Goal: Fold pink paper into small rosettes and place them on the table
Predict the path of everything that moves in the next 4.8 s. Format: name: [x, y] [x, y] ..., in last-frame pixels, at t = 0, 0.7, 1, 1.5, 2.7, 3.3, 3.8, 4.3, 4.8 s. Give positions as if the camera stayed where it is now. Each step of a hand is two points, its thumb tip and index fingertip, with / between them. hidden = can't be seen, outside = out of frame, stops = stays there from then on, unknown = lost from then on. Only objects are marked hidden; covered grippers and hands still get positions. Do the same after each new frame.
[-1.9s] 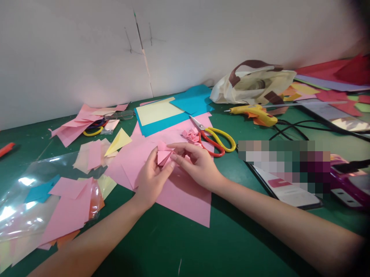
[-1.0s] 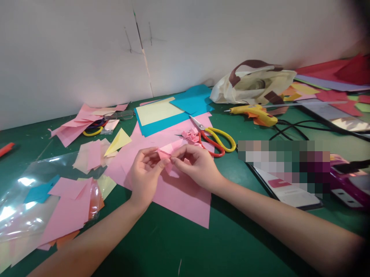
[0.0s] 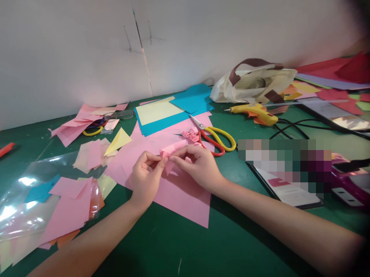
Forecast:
small folded pink paper: [170, 151] [171, 152] [170, 152] [170, 151] [168, 152] [167, 158] [168, 158] [170, 152] [170, 152]
left hand: [168, 157]/[159, 163] [168, 156]/[162, 164] [168, 155]/[161, 161] [166, 155]/[161, 156] [166, 154]/[160, 152] [164, 152]/[162, 158] [163, 153]/[160, 154] [170, 157]/[167, 159] [171, 159]/[165, 152]
right hand: [172, 157]/[172, 161] [171, 159]/[173, 161] [172, 159]/[171, 160] [170, 157]/[172, 160] [172, 157]/[168, 153] [174, 159]/[163, 151] [170, 158]/[167, 151] [177, 154]/[171, 148] [176, 154]/[171, 147]

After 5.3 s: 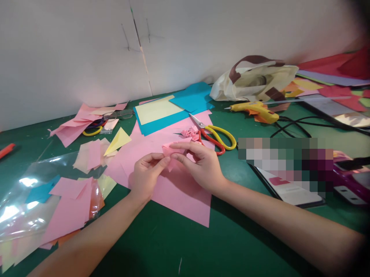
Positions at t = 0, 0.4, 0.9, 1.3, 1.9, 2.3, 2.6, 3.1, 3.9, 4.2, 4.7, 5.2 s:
small folded pink paper: [168, 152] [169, 154] [168, 154] [170, 154] [171, 156] [172, 161] [169, 159] [172, 151] [170, 152] [170, 154] [172, 156] [172, 157]
left hand: [172, 157]/[166, 160] [169, 155]/[165, 157] [167, 154]/[165, 159] [167, 155]/[164, 155] [167, 156]/[164, 158] [167, 156]/[164, 154] [161, 152]/[163, 148] [170, 157]/[169, 150] [171, 156]/[166, 148] [171, 155]/[166, 150] [167, 154]/[164, 152] [166, 154]/[164, 152]
right hand: [175, 154]/[169, 147] [172, 158]/[168, 149] [172, 158]/[165, 151] [173, 157]/[174, 134] [171, 158]/[176, 133] [176, 162]/[166, 162] [171, 163]/[164, 161] [172, 157]/[168, 157] [173, 158]/[168, 148] [171, 160]/[167, 151] [168, 161]/[169, 150] [168, 164]/[165, 150]

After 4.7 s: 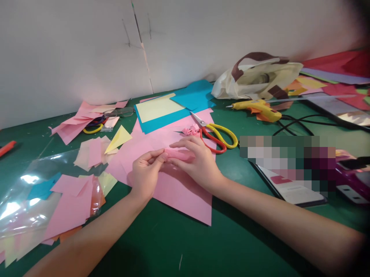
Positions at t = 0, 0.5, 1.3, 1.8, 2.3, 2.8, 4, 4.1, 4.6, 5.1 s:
left hand: [168, 152]/[165, 150] [167, 152]/[165, 150] [168, 153]/[162, 144] [160, 151]/[162, 149] [166, 152]/[163, 144] [164, 151]/[164, 148] [171, 154]/[167, 143] stops
right hand: [169, 159]/[171, 148] [169, 161]/[166, 148] [170, 158]/[169, 143] [184, 152]/[167, 153] [180, 156]/[165, 157] [175, 158]/[167, 160] [174, 150]/[179, 156] [174, 150]/[181, 151] [170, 155]/[176, 154] [171, 154]/[177, 156]

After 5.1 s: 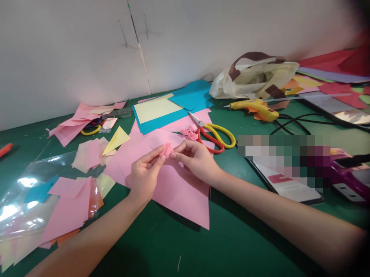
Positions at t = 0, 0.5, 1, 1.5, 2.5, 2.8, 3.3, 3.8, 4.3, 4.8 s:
left hand: [166, 155]/[165, 146] [170, 157]/[166, 147] [165, 154]/[151, 151] [171, 158]/[160, 150] [169, 156]/[157, 141] [165, 153]/[157, 142] [171, 158]/[159, 141] [165, 154]/[161, 148] [167, 155]/[158, 156] [166, 155]/[165, 148]
right hand: [168, 155]/[175, 157] [169, 156]/[178, 150] [173, 150]/[169, 149] [169, 155]/[167, 156] [170, 154]/[175, 145] [170, 154]/[176, 143] [171, 151]/[174, 144] [169, 152]/[173, 159] [165, 158]/[174, 166] [167, 155]/[173, 162]

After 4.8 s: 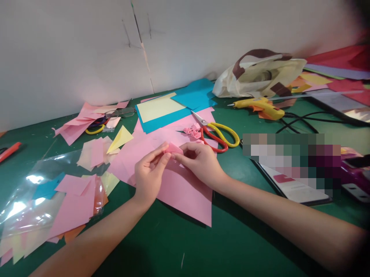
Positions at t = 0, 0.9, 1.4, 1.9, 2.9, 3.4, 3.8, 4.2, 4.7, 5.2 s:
left hand: [170, 153]/[169, 146] [169, 151]/[159, 145] [165, 149]/[165, 153] [166, 150]/[166, 158] [174, 155]/[172, 160] [169, 151]/[167, 157] [168, 151]/[161, 142] [166, 151]/[166, 146] [165, 152]/[164, 148] [170, 152]/[168, 148]
right hand: [171, 153]/[176, 160] [173, 155]/[173, 156] [175, 154]/[174, 155] [173, 158]/[175, 158] [174, 151]/[168, 152] [172, 156]/[175, 145] [176, 155]/[171, 151] [176, 156]/[169, 151] [173, 157]/[170, 156] [174, 150]/[173, 152]

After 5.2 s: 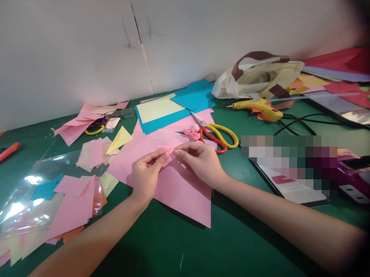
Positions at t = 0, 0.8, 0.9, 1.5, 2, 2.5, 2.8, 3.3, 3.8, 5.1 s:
small folded pink paper: [167, 154] [165, 151] [165, 151] [165, 151] [168, 154] [173, 153] [176, 149] [171, 152] [170, 153] [176, 152]
left hand: [169, 153]/[167, 149] [164, 151]/[162, 149] [164, 151]/[162, 149] [166, 151]/[163, 150] [170, 153]/[167, 153] [176, 161]/[175, 147] [174, 160]/[174, 152] [171, 156]/[167, 147] [172, 156]/[168, 149] [169, 155]/[166, 154]
right hand: [173, 151]/[172, 153] [171, 155]/[169, 150] [169, 159]/[169, 155] [173, 155]/[168, 156] [170, 157]/[171, 162] [173, 153]/[175, 141] [175, 150]/[177, 142] [174, 154]/[171, 150] [175, 151]/[170, 151] [173, 153]/[172, 145]

